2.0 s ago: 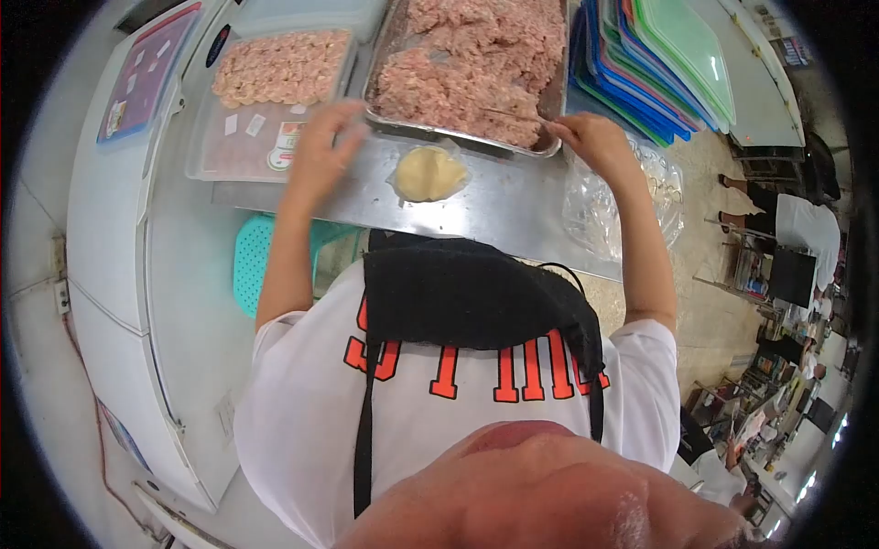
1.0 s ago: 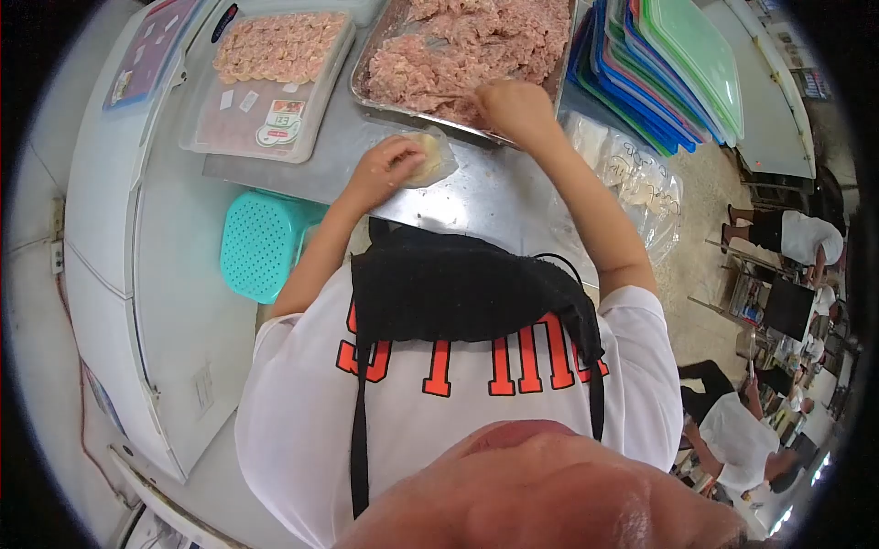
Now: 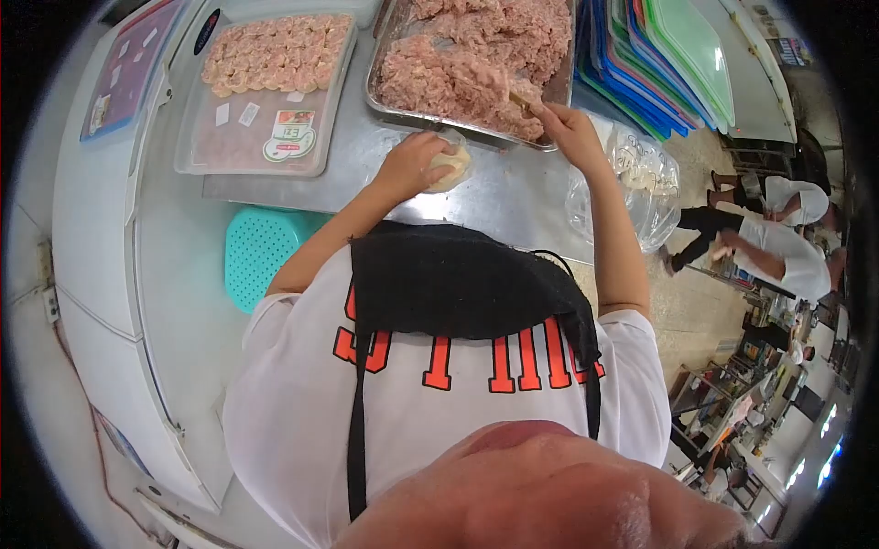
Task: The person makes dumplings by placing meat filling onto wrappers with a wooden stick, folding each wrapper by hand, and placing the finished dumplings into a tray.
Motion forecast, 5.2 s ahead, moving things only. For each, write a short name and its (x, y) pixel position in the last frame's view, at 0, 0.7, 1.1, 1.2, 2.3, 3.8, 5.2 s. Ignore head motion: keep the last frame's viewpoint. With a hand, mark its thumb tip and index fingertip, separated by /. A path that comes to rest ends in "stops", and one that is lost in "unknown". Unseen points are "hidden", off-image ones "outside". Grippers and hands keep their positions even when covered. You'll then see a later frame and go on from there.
flat wooden stick: (522, 100) (490, 113) (473, 126) (461, 130) (493, 120) (477, 142) (542, 88)
stack of yellow dumpling wrappers: (446, 165) (436, 166) (436, 162) (439, 162) (446, 160) (431, 155) (428, 166)
round dumpling wrapper: hidden hidden hidden hidden (462, 142) (437, 151) (512, 111)
left hand: (447, 156)/(446, 143) (420, 150)/(416, 135) (416, 149)/(415, 143) (413, 142)/(421, 137) (417, 162)/(425, 146) (342, 99)/(350, 86) (473, 91)/(470, 53)
right hand: (533, 105)/(533, 113) (495, 122)/(485, 132) (470, 138)/(464, 136) (458, 145)/(447, 141) (485, 133)/(477, 137) (462, 159)/(471, 161) (528, 96)/(530, 104)

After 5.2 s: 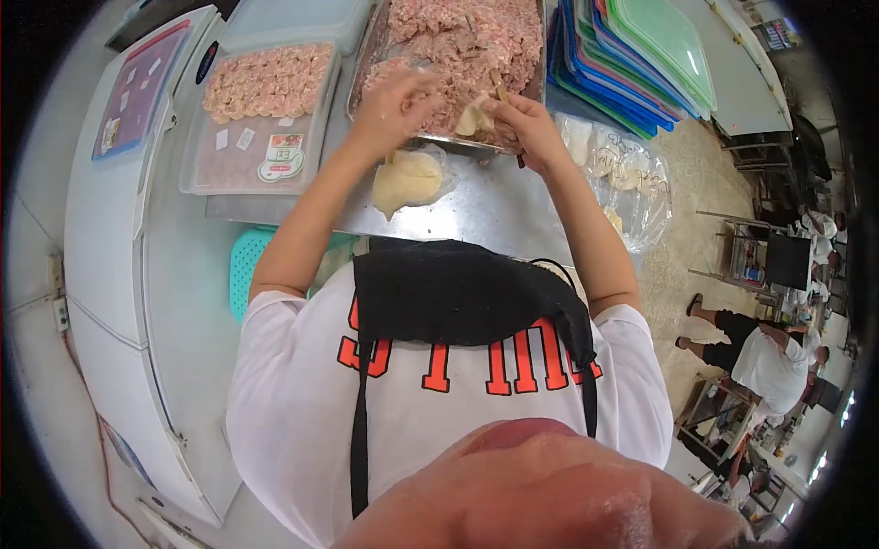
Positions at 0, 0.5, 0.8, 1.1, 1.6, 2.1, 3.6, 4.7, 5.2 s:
flat wooden stick: (500, 91) (498, 85) (491, 86) (499, 93) (491, 135) (515, 100) (431, 83) (461, 80) (480, 97)
round dumpling wrapper: (474, 117) (468, 108) (457, 96) (427, 80) (418, 87) (415, 43) (381, 76) (404, 78) (419, 86)
left hand: (436, 102)/(431, 67) (445, 99)/(469, 109) (436, 79)/(436, 77) (420, 77)/(419, 71) (415, 73)/(424, 65) (403, 46)/(401, 36) (331, 48)/(378, 40) (434, 97)/(425, 77) (449, 107)/(443, 61)
right hand: (487, 100)/(491, 107) (481, 94)/(484, 100) (478, 102)/(475, 101) (504, 104)/(506, 110) (496, 133)/(515, 140) (520, 95)/(506, 108) (482, 104)/(482, 91) (506, 112)/(500, 91) (514, 119)/(509, 106)

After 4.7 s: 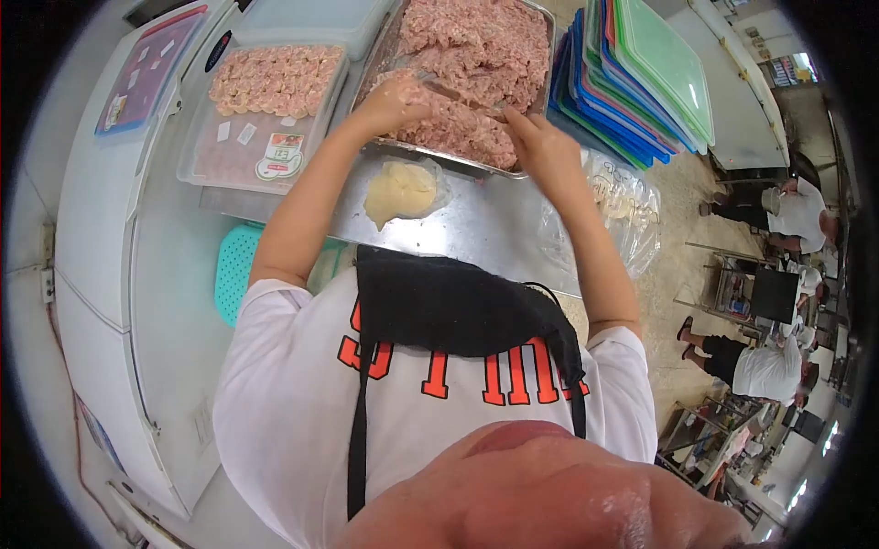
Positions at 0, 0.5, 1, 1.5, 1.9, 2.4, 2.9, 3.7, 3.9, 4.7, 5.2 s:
flat wooden stick: (464, 99) (481, 117) (481, 120) (472, 99) (489, 140) (495, 122) (503, 122) (506, 127) (493, 132) hidden hidden
round dumpling wrapper: (409, 91) (423, 101) (427, 100) (421, 94) (332, 81) (203, 110) (207, 105) (210, 108) hidden hidden hidden
left hand: (437, 113)/(430, 92) (450, 124)/(449, 78) (438, 113)/(430, 87) (444, 108)/(433, 79) (348, 99)/(337, 69) (208, 109)/(189, 96) (206, 114)/(203, 98) (219, 114)/(209, 85) (255, 92)/(265, 60) (407, 180)/(407, 174) (398, 156)/(394, 153)
right hand: (505, 134)/(502, 113) (513, 141)/(509, 128) (512, 134)/(513, 121) (522, 130)/(521, 112) (494, 140)/(486, 134) (500, 132)/(490, 133) (505, 129)/(497, 130) (510, 127)/(501, 128) (498, 128)/(496, 118) (500, 161)/(504, 161) (487, 158)/(498, 158)

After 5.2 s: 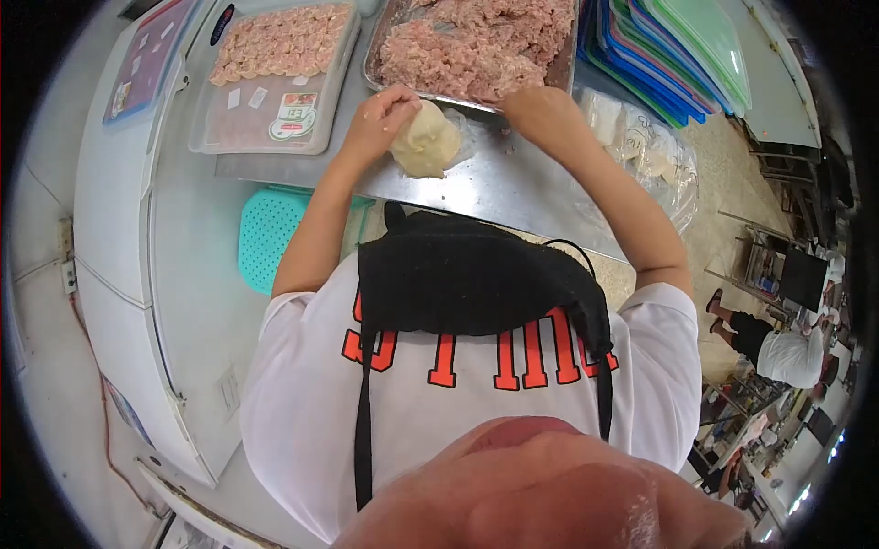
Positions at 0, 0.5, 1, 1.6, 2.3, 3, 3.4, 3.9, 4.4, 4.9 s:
flat wooden stick: hidden (482, 80) (487, 95) (475, 103) (524, 53) (477, 42) (473, 60) (505, 27) (515, 60) (539, 52)
stack of yellow dumpling wrappers: (427, 143) (429, 147) (431, 164) (435, 153) stops
round dumpling wrapper: (423, 121) (411, 117) (422, 139) (420, 109) (411, 51) (446, 40) (424, 46) (441, 27) (467, 42) (446, 48)
round dumpling wrapper: hidden hidden hidden (461, 126) (489, 72) (515, 64) stops
left hand: (416, 104)/(412, 101) (415, 114)/(407, 104) (421, 133)/(430, 123) (403, 90)/(428, 82) (395, 41)/(405, 31) (399, 12)/(444, 10) (377, 12)/(430, 14) (467, 39)/outside (499, 61)/(503, 21) (477, 63)/(461, 42)
right hand: (513, 105)/(525, 105) (509, 83)/(518, 83) (496, 91)/(511, 99) (481, 93)/(475, 106) (517, 63)/(516, 73) (514, 70)/(512, 62) (529, 80)/(525, 63) (562, 54)/(557, 56) (561, 85)/(554, 80) (586, 65)/(576, 54)

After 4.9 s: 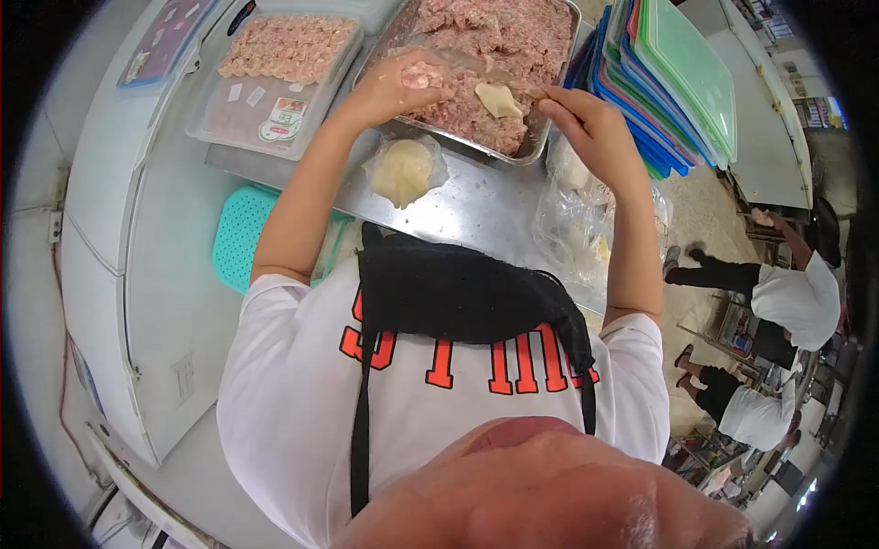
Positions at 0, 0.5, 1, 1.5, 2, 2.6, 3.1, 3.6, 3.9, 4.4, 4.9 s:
flat wooden stick: (505, 86) (456, 88) (394, 83) (288, 81) (412, 88) (455, 111) (463, 104) (513, 113) (540, 120) (582, 112) (503, 117)
round dumpling wrapper: (423, 75) (423, 80) (370, 78) (283, 74) (267, 96) (310, 87) stops
round dumpling wrapper: (499, 100) (499, 100) (499, 100) (499, 100) (499, 100) (499, 100) (499, 100) (499, 100) (499, 100) (506, 103) (467, 76)
left hand: (448, 93)/(439, 71) (447, 97)/(440, 71) (378, 101)/(379, 76) (293, 89)/(296, 61) (268, 104)/(264, 80) (308, 96)/(307, 56) (297, 84)/(298, 47) (287, 80)/(293, 45) (326, 67)/(337, 40) (491, 101)/(505, 90) (443, 60)/(449, 52)
right hand: (549, 102)/(544, 91) (513, 111)/(511, 92) (448, 103)/(453, 90) (339, 101)/(347, 84) (424, 125)/(434, 119) (470, 154)/(475, 148) (486, 143)/(487, 137) unknown

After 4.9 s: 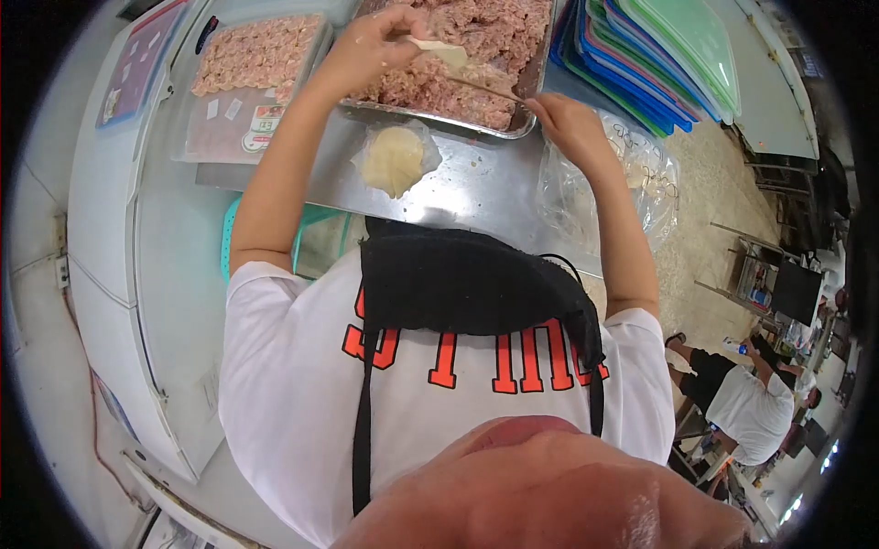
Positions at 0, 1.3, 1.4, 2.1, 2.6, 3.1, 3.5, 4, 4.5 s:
flat wooden stick: (488, 91) (468, 96) (461, 117) (450, 70) (437, 43) (402, 75) (396, 67) (414, 75) (477, 93)
round dumpling wrapper: (442, 54) (340, 79) (347, 80) (408, 92) (390, 62) (372, 64) (361, 57) (384, 65) (374, 51)
left hand: (412, 42)/(417, 32) (330, 63)/(343, 57) (330, 63)/(342, 58) (384, 83)/(385, 75) (369, 46)/(388, 35) (320, 40)/(363, 29) (319, 25)/(358, 26) (401, 93)/(413, 56) (381, 73)/(382, 44)
right hand: (535, 97)/(539, 99) (489, 99)/(501, 104) (492, 118)/(505, 122) (433, 85)/(435, 92) (455, 62)/(442, 79) (448, 94)/(449, 77) (450, 81)/(446, 64) (456, 94)/(457, 82) (507, 102)/(510, 95)

